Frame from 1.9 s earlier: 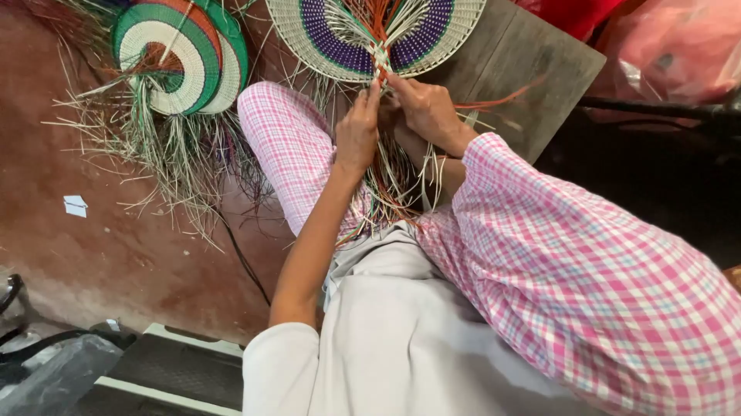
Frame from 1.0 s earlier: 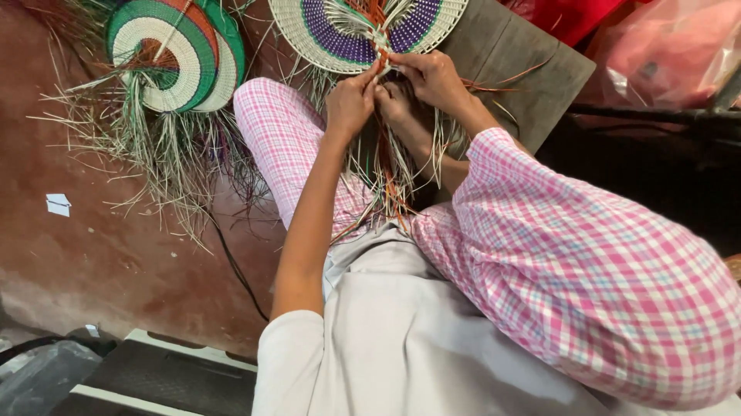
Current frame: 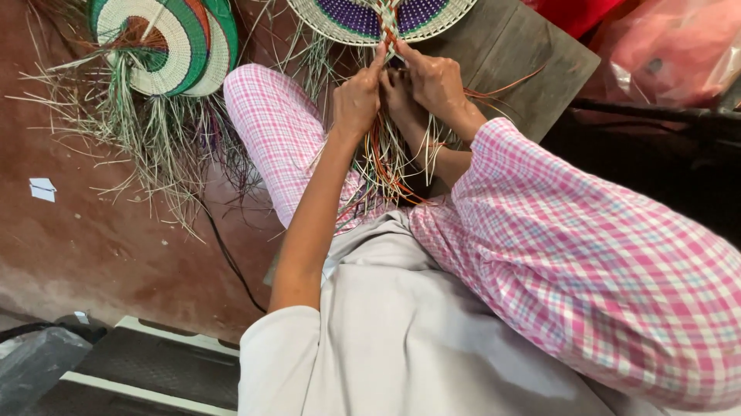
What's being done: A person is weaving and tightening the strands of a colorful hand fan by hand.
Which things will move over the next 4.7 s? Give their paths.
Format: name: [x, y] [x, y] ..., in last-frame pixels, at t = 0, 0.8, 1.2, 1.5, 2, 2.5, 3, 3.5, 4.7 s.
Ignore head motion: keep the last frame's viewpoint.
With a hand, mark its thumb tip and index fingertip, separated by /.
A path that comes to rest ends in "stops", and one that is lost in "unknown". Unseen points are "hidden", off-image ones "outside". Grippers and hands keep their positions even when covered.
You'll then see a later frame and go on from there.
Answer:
purple and cream woven hand fan: [382, 9] outside outside outside outside outside outside outside outside
left hand: [376, 76]/[383, 44] [374, 76]/[383, 44] [371, 75]/[381, 43] [378, 73]/[378, 67] [389, 65]/[389, 61] [388, 66]/[386, 63] [389, 60]/[384, 66] [384, 54]/[384, 62] [383, 51]/[378, 69]
right hand: [410, 63]/[398, 41] [411, 66]/[397, 42] [411, 65]/[396, 42] [410, 66]/[397, 44] [406, 56]/[399, 41] [399, 65]/[399, 60] [391, 82]/[405, 86] [382, 83]/[389, 79] [390, 43]/[386, 33]

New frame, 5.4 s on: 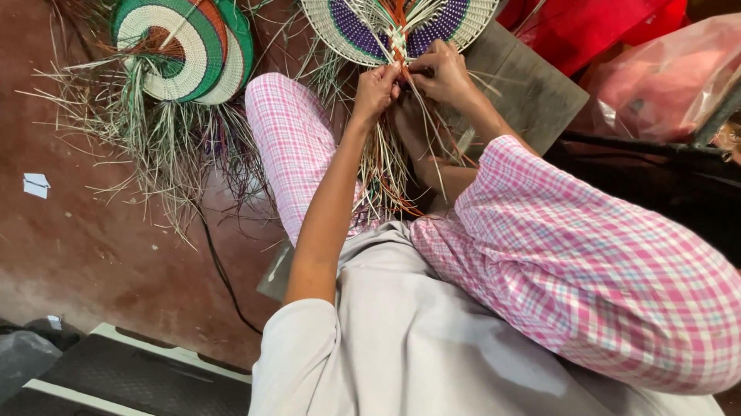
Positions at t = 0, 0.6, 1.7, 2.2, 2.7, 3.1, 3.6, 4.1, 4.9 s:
left hand: [400, 64]/[399, 80] [404, 66]/[393, 91] [413, 69]/[389, 90] [410, 70]/[410, 82] [408, 80]/[405, 84] [406, 85]/[406, 84] [404, 86]/[407, 85] [410, 82]/[409, 79] [400, 90]/[403, 101]
right hand: [412, 74]/[411, 68] [403, 37]/[392, 26] [442, 66]/[432, 72] [411, 104]/[406, 118] [387, 111]/[382, 114] [420, 76]/[427, 90] [414, 73]/[417, 80] [417, 78]/[414, 92] [411, 93]/[420, 92]

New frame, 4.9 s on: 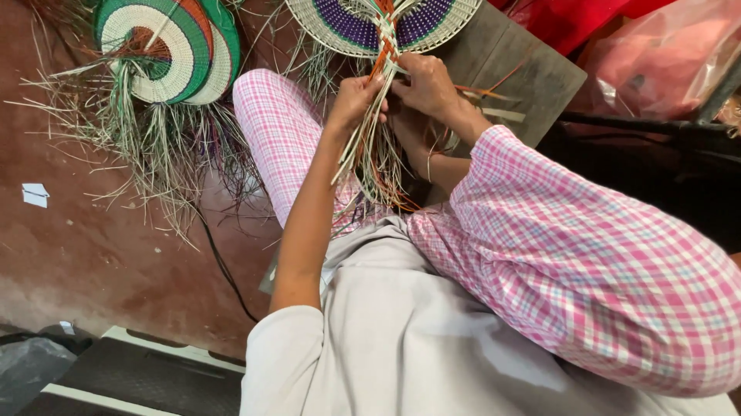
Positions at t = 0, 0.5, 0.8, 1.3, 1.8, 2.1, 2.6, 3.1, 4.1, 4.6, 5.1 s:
left hand: [386, 77]/[390, 89] [386, 64]/[389, 63] [373, 63]/[374, 69] [386, 66]/[389, 86] [388, 56]/[394, 70] [386, 58]/[392, 62] [396, 63]/[410, 70] [427, 109]/[411, 119] [402, 60]/[390, 76] [389, 75]/[387, 93] [399, 59]/[387, 73]
right hand: [398, 80]/[407, 78] [396, 52]/[419, 71] [393, 61]/[408, 73] [391, 68]/[418, 72] [395, 42]/[410, 73] [393, 42]/[407, 77] [398, 41]/[414, 73] [404, 69]/[417, 74] [407, 74]/[389, 63] [410, 77]/[400, 84] [408, 76]/[408, 85]

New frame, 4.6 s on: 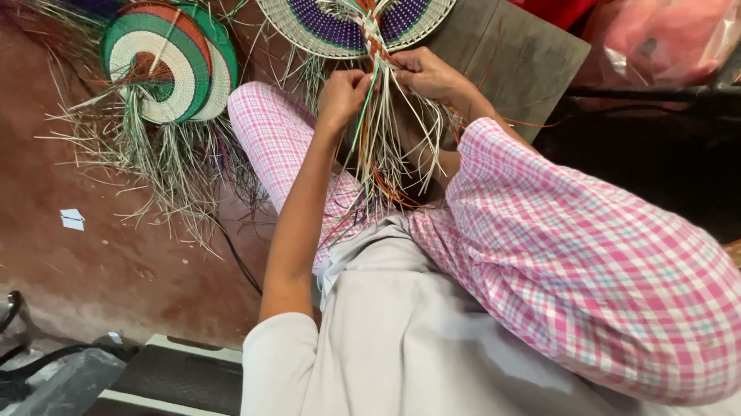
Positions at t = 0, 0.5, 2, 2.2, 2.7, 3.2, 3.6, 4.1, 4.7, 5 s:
purple and cream woven hand fan: [360, 14] [358, 9] [363, 2] outside outside outside outside outside outside outside
left hand: [374, 74]/[375, 92] [383, 57]/[372, 72] [375, 38]/[351, 75] [395, 54]/[378, 74] [394, 58]/[378, 62] [392, 56]/[374, 62] [354, 0]/outside outside [203, 17]/[228, 36] [255, 29]/[278, 31]
right hand: [395, 74]/[385, 82] [392, 74]/[392, 83] [411, 85]/[385, 63] [404, 87]/[395, 80] [407, 85]/[398, 74] [449, 0]/[446, 19] outside outside outside [256, 28]/outside

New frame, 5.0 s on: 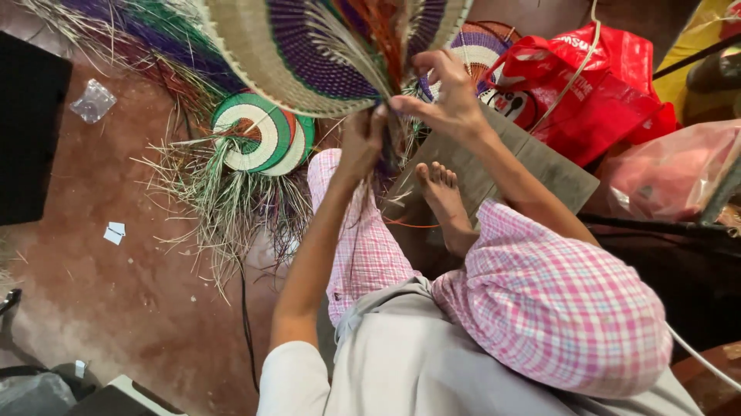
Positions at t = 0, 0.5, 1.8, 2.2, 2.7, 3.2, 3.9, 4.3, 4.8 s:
purple and cream woven hand fan: [338, 32] [378, 35] [261, 31] [306, 30] [395, 40] [395, 44] [370, 17] [429, 32] [429, 42]
left hand: [384, 107]/[392, 113] [398, 109]/[400, 116] [299, 109]/[316, 122] [321, 108]/[331, 126] [356, 119]/[341, 148] [366, 124]/[353, 150] [341, 97]/[310, 130] [401, 130]/[391, 162] [395, 137]/[388, 161]
right hand: [393, 103]/[413, 62] [416, 89]/[419, 76] [391, 172]/[396, 170] [410, 185]/[416, 184] [388, 125]/[408, 48] [504, 47]/[468, 47] [437, 39]/[452, 37] [440, 65]/[453, 19] [449, 73]/[426, 63]

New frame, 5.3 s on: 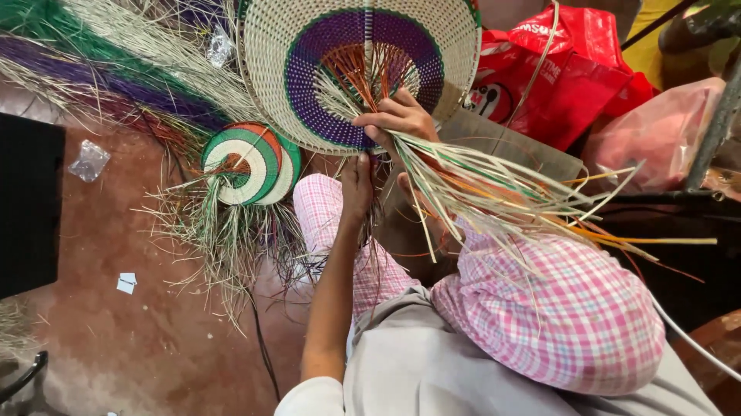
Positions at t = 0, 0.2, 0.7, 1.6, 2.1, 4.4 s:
purple and cream woven hand fan: [362, 67] [363, 68] [371, 70] [422, 119] [423, 116] [423, 133]
left hand: [364, 154]/[375, 168] [365, 154]/[377, 170] [368, 158]/[378, 173] [409, 176]/[406, 189] [410, 178]/[408, 199] [400, 101]/[400, 108]
right hand: [365, 136]/[351, 131] [368, 139]/[362, 135] [374, 134]/[365, 130] [427, 125]/[415, 134] [439, 120]/[422, 129] [469, 104]/[466, 110]

